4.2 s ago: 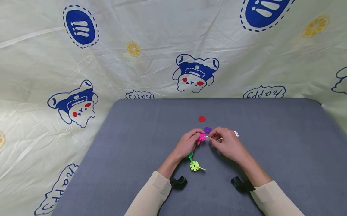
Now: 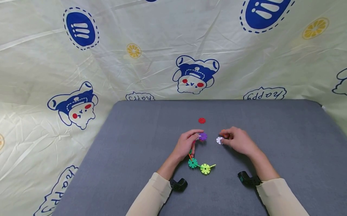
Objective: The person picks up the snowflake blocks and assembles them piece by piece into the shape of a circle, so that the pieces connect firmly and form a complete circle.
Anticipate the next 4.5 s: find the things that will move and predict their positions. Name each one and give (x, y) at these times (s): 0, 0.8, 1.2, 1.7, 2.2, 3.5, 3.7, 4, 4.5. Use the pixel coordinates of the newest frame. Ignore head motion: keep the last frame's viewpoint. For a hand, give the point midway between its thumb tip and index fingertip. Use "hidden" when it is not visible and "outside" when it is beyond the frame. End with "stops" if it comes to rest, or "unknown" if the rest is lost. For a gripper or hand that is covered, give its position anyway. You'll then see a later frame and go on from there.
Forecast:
white snowflake block: (220, 140) (218, 141) (213, 140) (210, 139) (210, 139) (207, 138) (208, 137) (206, 137) (205, 138)
right hand: (225, 137) (224, 140) (219, 139) (217, 138) (217, 139) (214, 139) (215, 137) (213, 138) (212, 129)

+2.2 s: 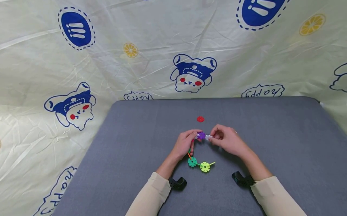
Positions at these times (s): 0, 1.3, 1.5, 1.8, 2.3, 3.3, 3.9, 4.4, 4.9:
purple snowflake block: (201, 136) (201, 137) (202, 136) (200, 136) (198, 135) (194, 135) stops
white snowflake block: (208, 137) (206, 137) (206, 136) (205, 136) (203, 137) (200, 133) stops
red snowflake block: (200, 119) (200, 119) (200, 119) (200, 119) (200, 119) (199, 124) (203, 127) (205, 129) (207, 132)
right hand: (215, 137) (213, 137) (213, 136) (211, 136) (210, 127) (208, 122) (208, 126) (210, 126) (212, 129)

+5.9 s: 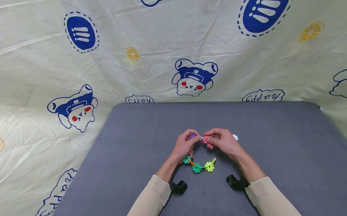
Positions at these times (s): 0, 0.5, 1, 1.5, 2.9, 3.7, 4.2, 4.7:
orange snowflake block: hidden hidden hidden hidden (224, 138) (222, 146) (223, 145) (219, 140)
right hand: (210, 137) (209, 138) (208, 136) (211, 134) (233, 137) (227, 140) (228, 144) (224, 138)

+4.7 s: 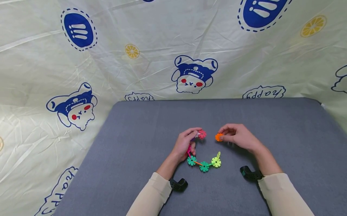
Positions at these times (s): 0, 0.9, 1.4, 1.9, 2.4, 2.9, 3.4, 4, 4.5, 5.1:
red snowflake block: (202, 134) (202, 135) (201, 137) (201, 135) (198, 132) (197, 132) (196, 132) (197, 133) (197, 133) (195, 130)
orange snowflake block: (219, 137) (208, 136) (206, 137) (207, 134) (204, 134) (204, 134) (203, 133) (203, 133) (203, 133) (201, 130)
white snowflake block: (234, 135) (234, 135) (234, 135) (232, 135) (231, 136) (234, 134) (219, 133) (211, 135) (209, 135) (207, 131)
right hand: (224, 136) (214, 135) (212, 137) (213, 135) (232, 130) (235, 134) (223, 132) (215, 133) (214, 133) (219, 142)

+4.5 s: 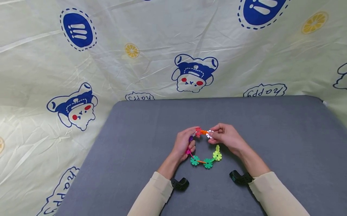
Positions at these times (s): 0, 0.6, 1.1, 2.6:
right hand: (214, 132) (220, 141) (218, 139) (217, 138)

